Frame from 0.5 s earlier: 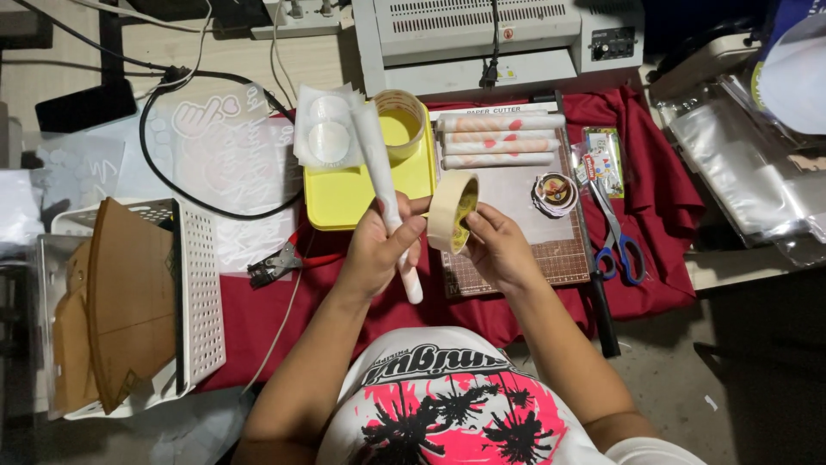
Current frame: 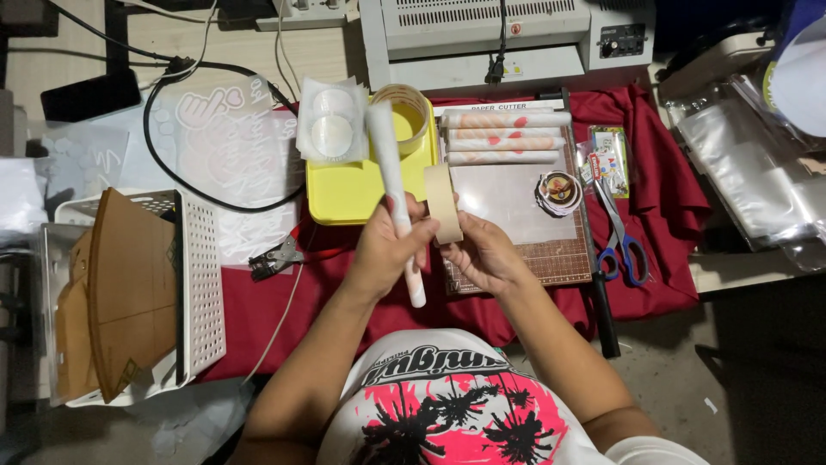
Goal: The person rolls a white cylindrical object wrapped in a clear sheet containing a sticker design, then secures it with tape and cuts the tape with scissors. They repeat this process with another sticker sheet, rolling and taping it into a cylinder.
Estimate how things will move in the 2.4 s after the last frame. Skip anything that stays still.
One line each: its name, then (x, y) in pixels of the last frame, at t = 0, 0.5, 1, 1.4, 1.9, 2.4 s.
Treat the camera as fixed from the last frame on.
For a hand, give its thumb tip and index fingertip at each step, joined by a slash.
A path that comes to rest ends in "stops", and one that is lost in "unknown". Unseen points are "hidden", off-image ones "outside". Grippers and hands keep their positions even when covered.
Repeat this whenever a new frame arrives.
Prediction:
white rolled sticker-sheet cylinder: (396, 198) (435, 198) (458, 203) (462, 198) (439, 173) (432, 177)
beige masking tape roll: (441, 203) (427, 192) (432, 194) (430, 192) (428, 180) (430, 188)
left hand: (429, 223)/(414, 213) (445, 233)/(429, 234) (447, 237)/(433, 220) (446, 233)/(434, 212) (438, 210)/(419, 197) (442, 215)/(418, 195)
right hand: (464, 213)/(444, 216) (465, 219)/(473, 194) (451, 226)/(452, 207) (451, 220)/(455, 205) (448, 214)/(451, 207) (453, 193)/(457, 185)

